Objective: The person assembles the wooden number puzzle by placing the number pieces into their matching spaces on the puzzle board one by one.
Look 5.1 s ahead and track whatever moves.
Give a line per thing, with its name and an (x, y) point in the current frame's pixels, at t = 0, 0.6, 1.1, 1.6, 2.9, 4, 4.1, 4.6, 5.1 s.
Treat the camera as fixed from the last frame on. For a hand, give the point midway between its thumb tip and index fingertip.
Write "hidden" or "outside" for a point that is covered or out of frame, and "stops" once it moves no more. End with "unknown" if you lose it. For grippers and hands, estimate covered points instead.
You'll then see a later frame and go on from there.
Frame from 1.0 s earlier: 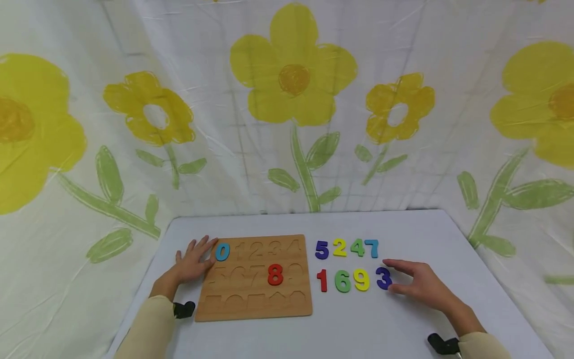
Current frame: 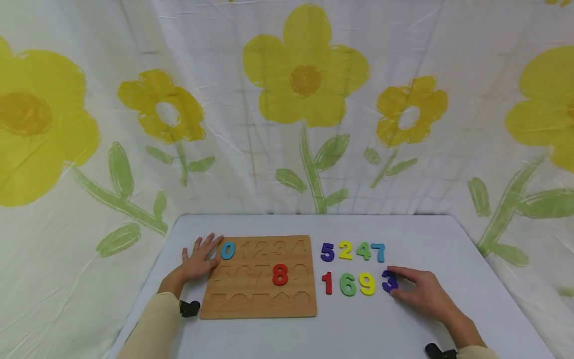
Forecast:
purple number 3 piece: (390, 281) (376, 264) (345, 245) (314, 233) (282, 245) stops
right hand: (385, 281) (372, 264) (342, 246) (310, 233) (276, 244) (274, 250) (274, 250) (290, 244) (325, 245)

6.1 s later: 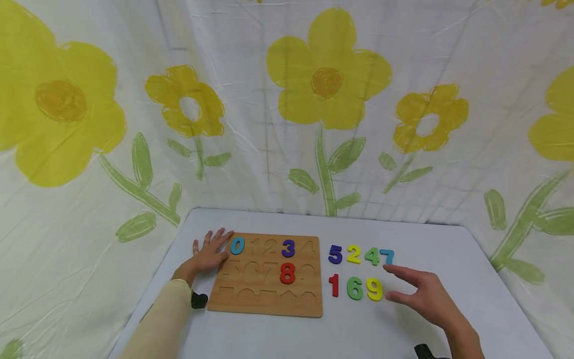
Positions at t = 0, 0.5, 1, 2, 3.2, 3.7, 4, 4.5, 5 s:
yellow number 9 piece: (375, 289) (375, 289) (374, 289) (376, 288) (355, 263) (335, 260) (321, 262) (311, 270) (309, 273)
right hand: (380, 280) (372, 286) (370, 290) (371, 289) (353, 264) (330, 262) (317, 265) (306, 271) (302, 275)

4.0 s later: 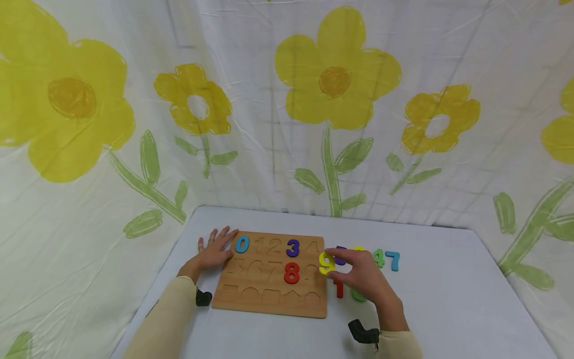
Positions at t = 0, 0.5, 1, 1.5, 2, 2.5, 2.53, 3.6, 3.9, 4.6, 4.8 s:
yellow number 9 piece: (326, 262) (316, 270) (313, 273) stops
right hand: (322, 265) (310, 272) (307, 275) (306, 274) (324, 269) (355, 273) (357, 273) (362, 287) (356, 287) stops

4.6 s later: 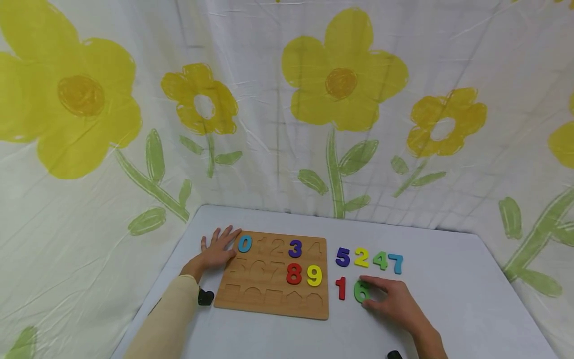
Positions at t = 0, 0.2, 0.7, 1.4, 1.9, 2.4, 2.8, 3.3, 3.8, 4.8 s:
green number 6 piece: (361, 291) (361, 291) (362, 283) (322, 256) (286, 252) (264, 255) (257, 263) (256, 268) stops
right hand: (357, 293) (357, 293) (358, 282) (319, 256) (282, 252) (258, 255) (252, 262) (249, 268) (250, 271) (292, 261)

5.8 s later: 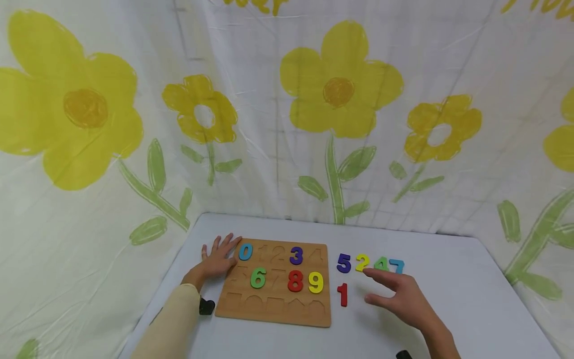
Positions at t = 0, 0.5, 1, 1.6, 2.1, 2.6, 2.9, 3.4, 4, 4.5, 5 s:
red number 1 piece: (343, 294) (343, 294) (343, 294) (343, 294) (343, 294) (345, 281) (336, 269) (310, 250) (277, 238) (264, 243) (262, 250)
right hand: (359, 284) (362, 287) (347, 288) (338, 293) (338, 294) (340, 281) (331, 269) (306, 250) (273, 238) (258, 242) (256, 247)

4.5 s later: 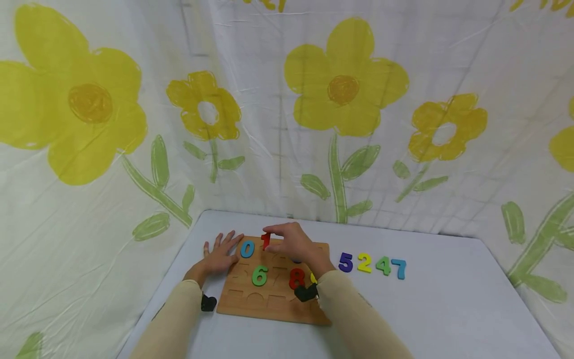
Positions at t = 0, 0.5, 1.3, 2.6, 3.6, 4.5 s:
right hand: (260, 240) (258, 245) (257, 250) (325, 248) (400, 264) (397, 268)

